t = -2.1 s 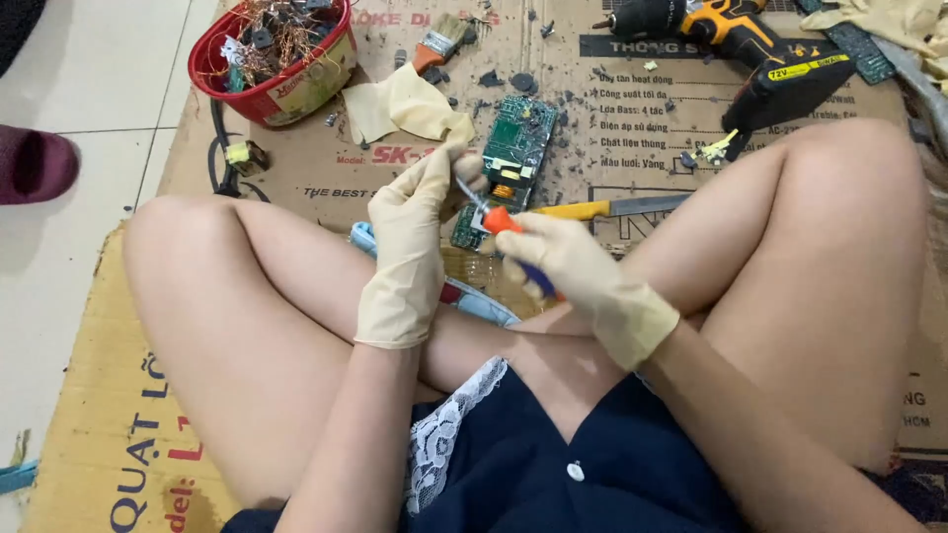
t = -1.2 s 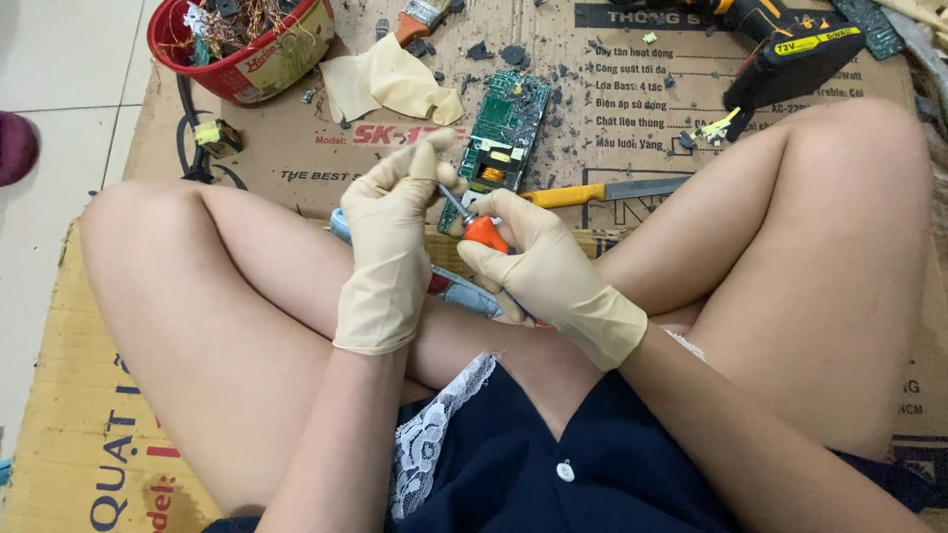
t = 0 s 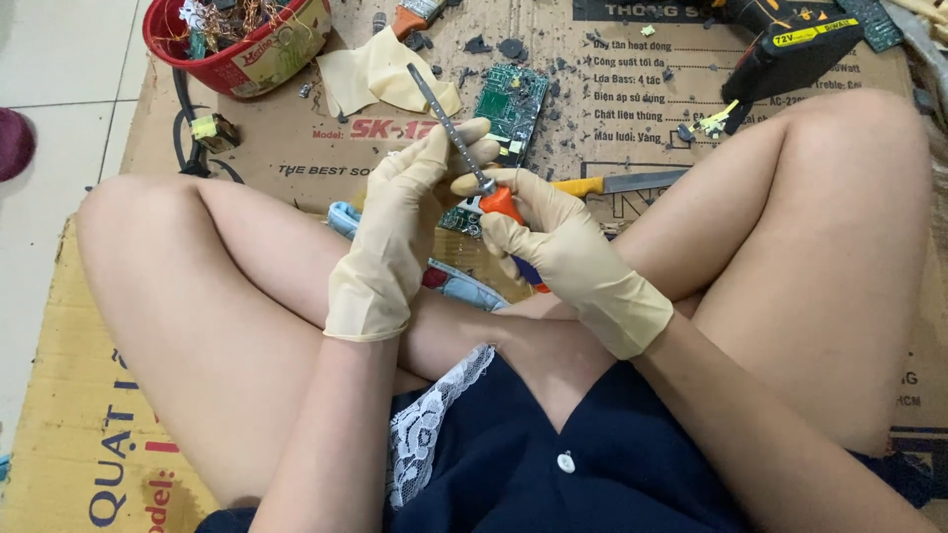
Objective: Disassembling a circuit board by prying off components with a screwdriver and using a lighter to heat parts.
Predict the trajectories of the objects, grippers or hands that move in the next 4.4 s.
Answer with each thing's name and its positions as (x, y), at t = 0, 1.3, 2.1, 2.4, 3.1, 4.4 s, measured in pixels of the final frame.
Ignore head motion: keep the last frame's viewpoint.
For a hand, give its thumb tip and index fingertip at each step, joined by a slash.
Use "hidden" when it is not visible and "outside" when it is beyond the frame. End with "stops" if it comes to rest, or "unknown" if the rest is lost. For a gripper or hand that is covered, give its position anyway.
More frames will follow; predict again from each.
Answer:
orange and blue screwdriver: (490, 190) (519, 171) (485, 167) (478, 162) (490, 190) hidden
left hand: (440, 119)/(473, 117) (511, 172)/(501, 156) (494, 155)/(481, 150) (483, 143)/(487, 132) (435, 141)/(447, 134) (434, 163)/(445, 177)
right hand: (482, 215)/(476, 183) (524, 201)/(537, 165) (494, 206)/(522, 182) (529, 161)/(515, 213) (499, 214)/(520, 192) (594, 196)/(617, 177)

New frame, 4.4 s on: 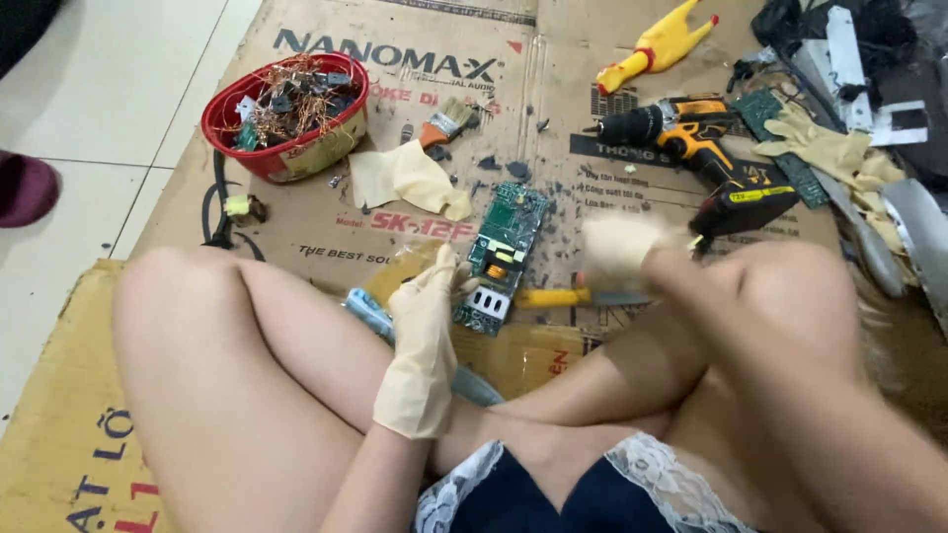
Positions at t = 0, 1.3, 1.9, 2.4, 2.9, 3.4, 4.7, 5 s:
orange and blue screwdriver: hidden (568, 319) (567, 322) (549, 332) stops
left hand: (451, 248)/(455, 258) (505, 258)/(506, 251) (509, 264)/(510, 251) (514, 260)/(512, 246) (518, 263)/(512, 251) (536, 277)/(536, 265) (503, 261)/(510, 253) (502, 259)/(511, 251)
right hand: (586, 292)/(605, 276) (579, 339)/(575, 346) (580, 349)/(573, 325) (562, 332)/(528, 338) (541, 335)/(536, 330) (545, 332)/(543, 324) (544, 332)/(547, 337) (536, 336)/(541, 329)

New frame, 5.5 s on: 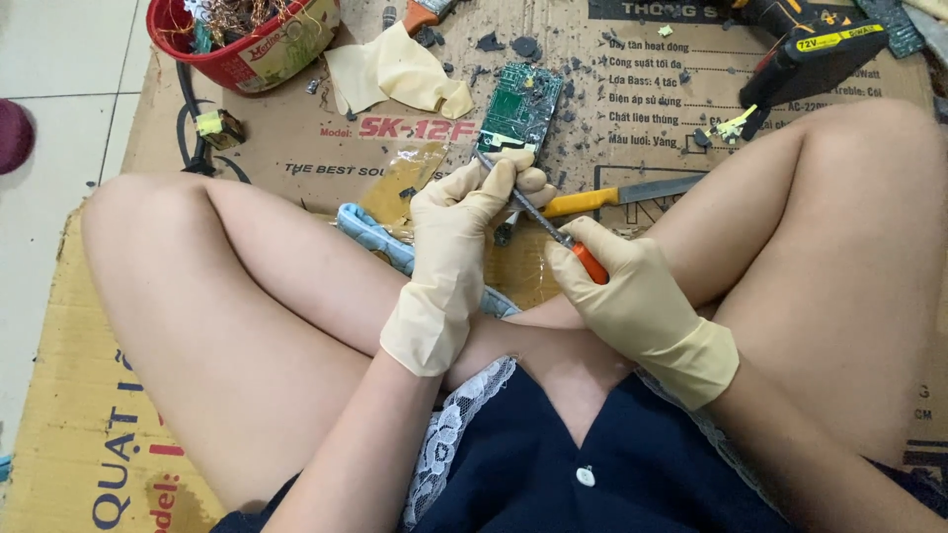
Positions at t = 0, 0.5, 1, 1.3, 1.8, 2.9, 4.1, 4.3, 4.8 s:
orange and blue screwdriver: (572, 243) (576, 236) (578, 242) (575, 238) (576, 237) (558, 230) (527, 156) (516, 164) (483, 167)
green circuit board with yellow transformer: (512, 141) (512, 141) (512, 141) (512, 141) (512, 141) (512, 141) (486, 140) stops
left hand: (506, 166)/(517, 157) (512, 167)/(525, 157) (519, 168)/(532, 157) (516, 167)/(529, 158) (515, 166)/(528, 159) (505, 167)/(517, 164) (496, 218)/(443, 204) (495, 224)/(461, 207) (490, 225)/(470, 206)
right hand: (555, 251)/(561, 239) (551, 242)/(558, 228) (551, 245)/(558, 236) (554, 243)/(559, 231) (551, 239)/(562, 226) (555, 256)/(572, 227) (578, 163)/(538, 147) (574, 150)/(568, 146) (528, 162)/(535, 159)

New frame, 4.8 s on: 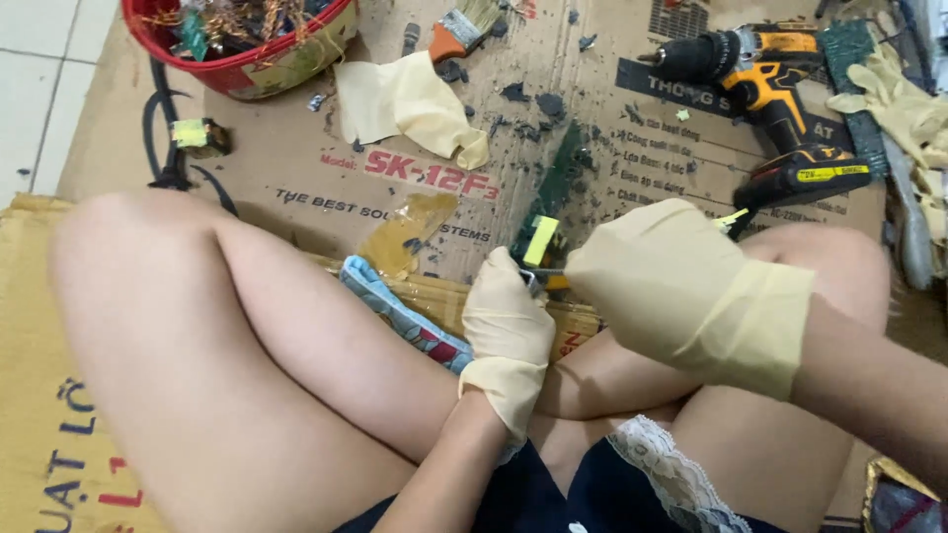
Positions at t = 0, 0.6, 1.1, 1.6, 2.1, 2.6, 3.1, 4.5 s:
orange and blue screwdriver: (564, 274) (578, 285) (603, 285) (618, 277) (581, 277) (589, 279) (595, 276) (570, 276)
green circuit board with yellow transformer: (547, 212) (570, 210) (573, 201) (564, 186) (564, 186) (564, 186) (558, 202) (560, 209)
left hand: (531, 292)/(516, 272) (545, 291)/(532, 273) (559, 289)/(521, 263) (545, 243)/(565, 251) (533, 252)/(541, 248) (511, 234)/(509, 204) (559, 288)/(521, 258) (559, 300)/(518, 269)
right hand: (614, 285)/(619, 282) (596, 309)/(594, 279) (612, 288)/(660, 293) (641, 309)/(641, 276) (613, 307)/(614, 267) (602, 301)/(604, 288) (624, 302)/(623, 271) (584, 284)/(593, 280)

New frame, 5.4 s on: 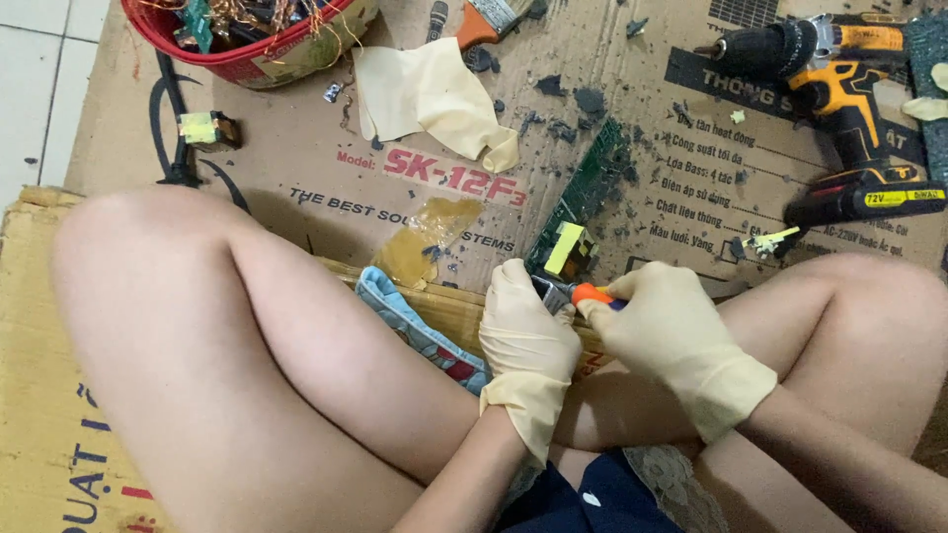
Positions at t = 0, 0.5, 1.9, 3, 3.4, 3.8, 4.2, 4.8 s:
right hand: (596, 299)/(601, 300) (594, 301)/(601, 318) (603, 318)/(626, 290) (638, 314)/(647, 303) (599, 299)/(620, 301) (594, 318)/(612, 296) (598, 315)/(623, 307) (581, 308)/(608, 298)

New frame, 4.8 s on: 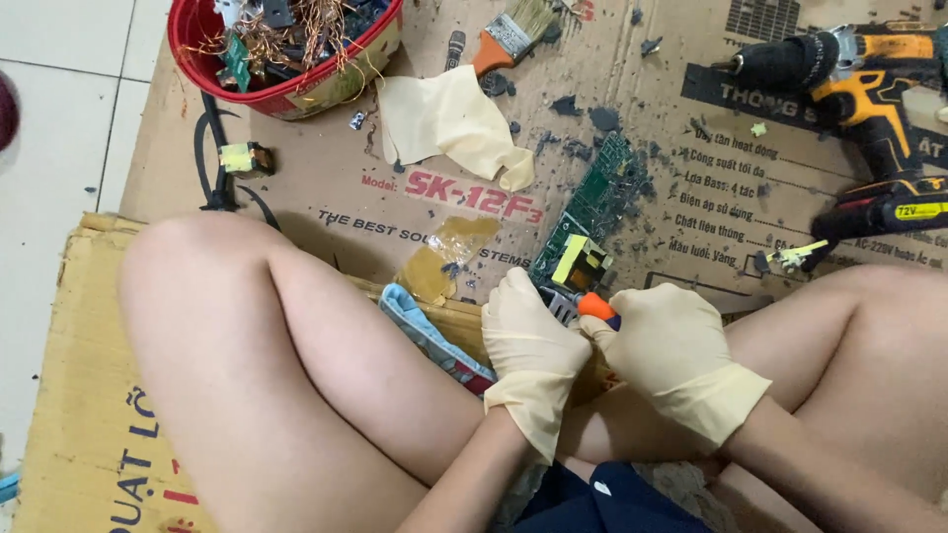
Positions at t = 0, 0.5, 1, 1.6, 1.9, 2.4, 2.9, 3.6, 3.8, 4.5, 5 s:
orange and blue screwdriver: (585, 303) (593, 301) (599, 302) (584, 303) (588, 292) (586, 292) (585, 293) (581, 280) (644, 264) (660, 294) (682, 293)
green circuit board with yellow transformer: (588, 228) (587, 231) (590, 230) (582, 230) (585, 228) (589, 228) (593, 225) (593, 228) (599, 240) (583, 197) (592, 193)
left hand: (581, 323)/(533, 295) (584, 325)/(534, 288) (590, 325)/(535, 285) (575, 320)/(525, 288) (588, 316)/(527, 287) (577, 305)/(526, 287) (575, 314)/(524, 288) (591, 304)/(533, 283) (608, 324)/(538, 288) (576, 238)/(513, 226) (587, 243)/(532, 217)
right hand: (589, 322)/(619, 311) (597, 324)/(623, 302) (602, 317)/(617, 333) (588, 325)/(610, 311) (592, 319)/(611, 317) (583, 315)/(613, 310) (592, 319)/(625, 304) (586, 305)/(610, 282) (631, 284)/(648, 283) (658, 322)/(662, 317) (679, 328)/(678, 316)

